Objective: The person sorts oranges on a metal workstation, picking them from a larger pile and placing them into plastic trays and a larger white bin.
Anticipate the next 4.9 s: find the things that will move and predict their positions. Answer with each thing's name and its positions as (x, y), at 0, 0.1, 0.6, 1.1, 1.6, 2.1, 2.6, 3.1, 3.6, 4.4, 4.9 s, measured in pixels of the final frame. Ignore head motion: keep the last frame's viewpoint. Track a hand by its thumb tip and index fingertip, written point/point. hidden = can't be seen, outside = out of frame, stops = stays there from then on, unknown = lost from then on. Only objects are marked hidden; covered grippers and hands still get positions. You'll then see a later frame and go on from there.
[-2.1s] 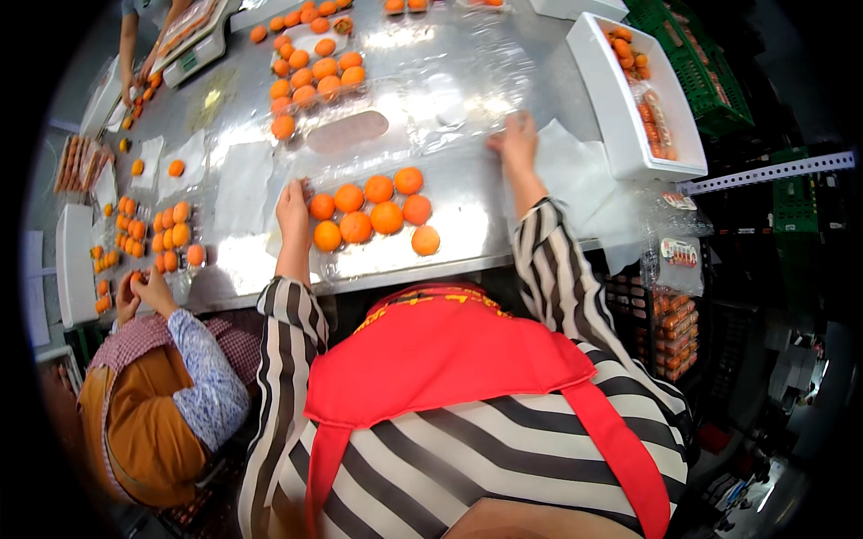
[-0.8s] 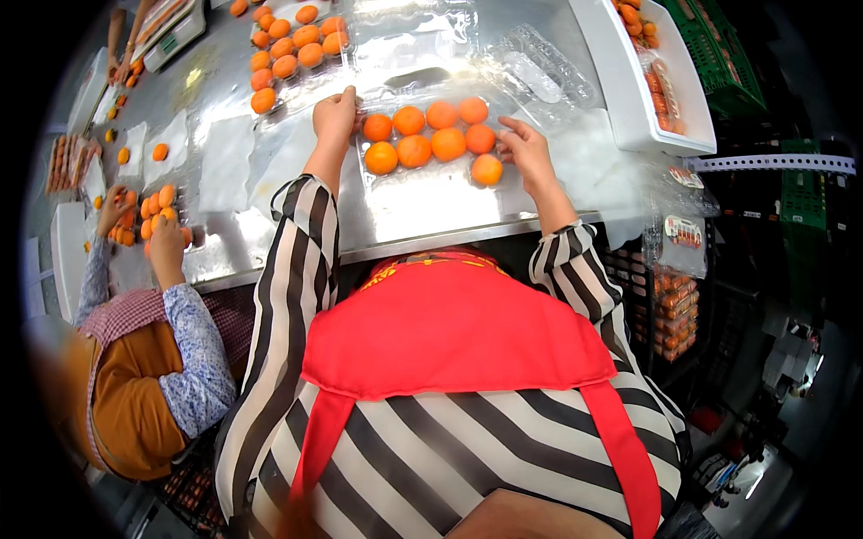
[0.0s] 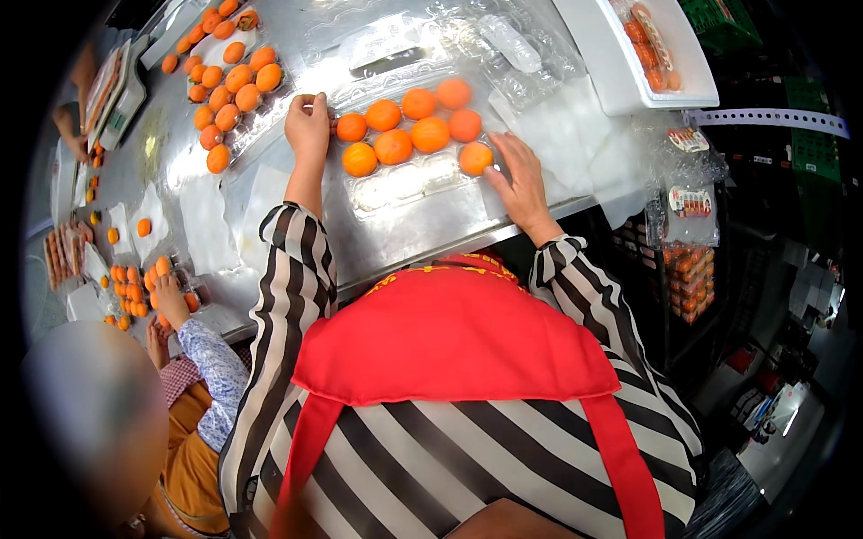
clear plastic clamshell tray of oranges: (405, 116) (403, 117) (405, 119) (406, 114) (402, 118) (402, 126) (400, 123) (402, 120) (403, 123) (408, 126) (401, 134)
orange: (394, 147) (394, 147) (394, 147) (394, 147) (394, 147) (387, 137) (384, 135) (387, 135) (390, 138) (393, 125) (419, 133)
left hand: (324, 93)/(325, 103) (324, 94)/(322, 105) (330, 96)/(321, 110) (335, 95)/(318, 116) (349, 130)/(344, 115) (394, 157)/(389, 120) (394, 158)/(395, 115) (393, 155)/(392, 122) (397, 160)/(393, 126) (401, 140)/(389, 122) (417, 164)/(417, 111)
right hand: (487, 171)/(494, 135) (481, 176)/(492, 136) (474, 186)/(492, 135) (476, 179)/(493, 131) (475, 171)/(491, 131) (477, 170)/(491, 132) (474, 169)/(488, 131) (475, 168)/(489, 130) (477, 168)/(490, 131) (486, 167)/(499, 134) (430, 142)/(419, 109)

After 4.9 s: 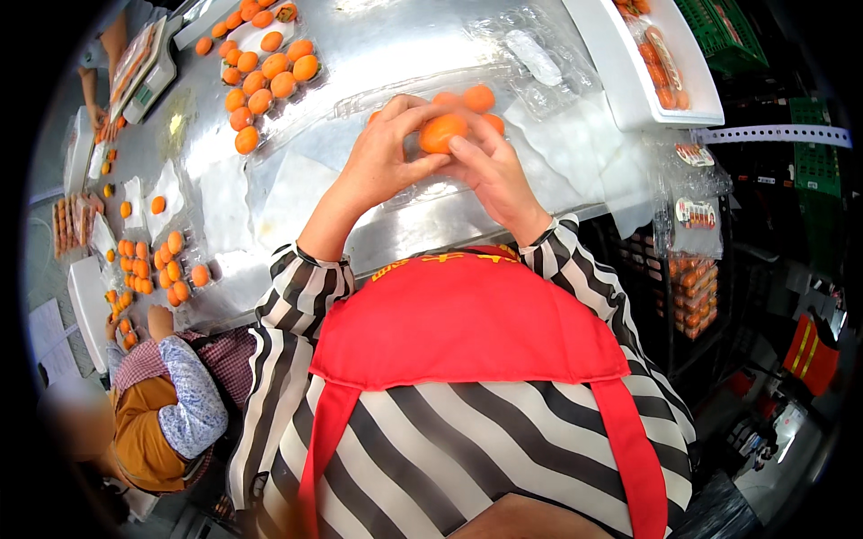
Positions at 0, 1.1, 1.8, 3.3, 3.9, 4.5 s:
clear plastic clamshell tray of oranges: (429, 132) (429, 132) (429, 132) (430, 110) (433, 111) (440, 114)
orange: (442, 133) (440, 137) (438, 135) (497, 120) (506, 124) (507, 125)
left hand: (442, 157)/(446, 108) (437, 155)/(438, 105) (434, 152)/(436, 99) (361, 112)/(358, 90) (361, 117)/(359, 97) (367, 117)/(362, 97)
right hand: (457, 136)/(447, 107) (452, 142)/(441, 108) (446, 150)/(440, 106) (491, 137)/(498, 93) (488, 140)/(515, 99) (502, 132)/(504, 106)

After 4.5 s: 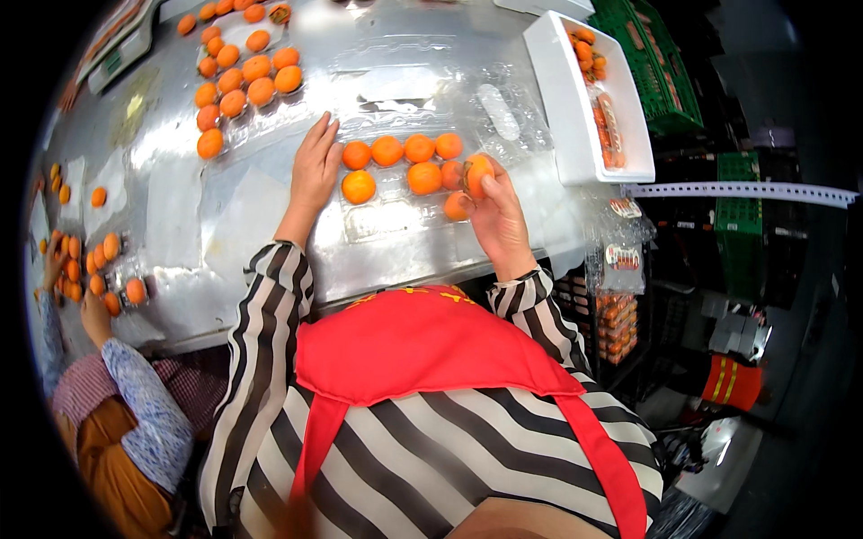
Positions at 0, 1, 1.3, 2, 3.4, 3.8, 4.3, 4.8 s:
orange: (479, 175) (392, 184) stops
right hand: (477, 182)/(476, 157) (389, 203)/(385, 165) (390, 203)/(383, 167) (398, 199)/(391, 167) (512, 232)/(518, 213) (513, 230)/(518, 211) (520, 229)/(524, 209) (520, 229)/(524, 209)

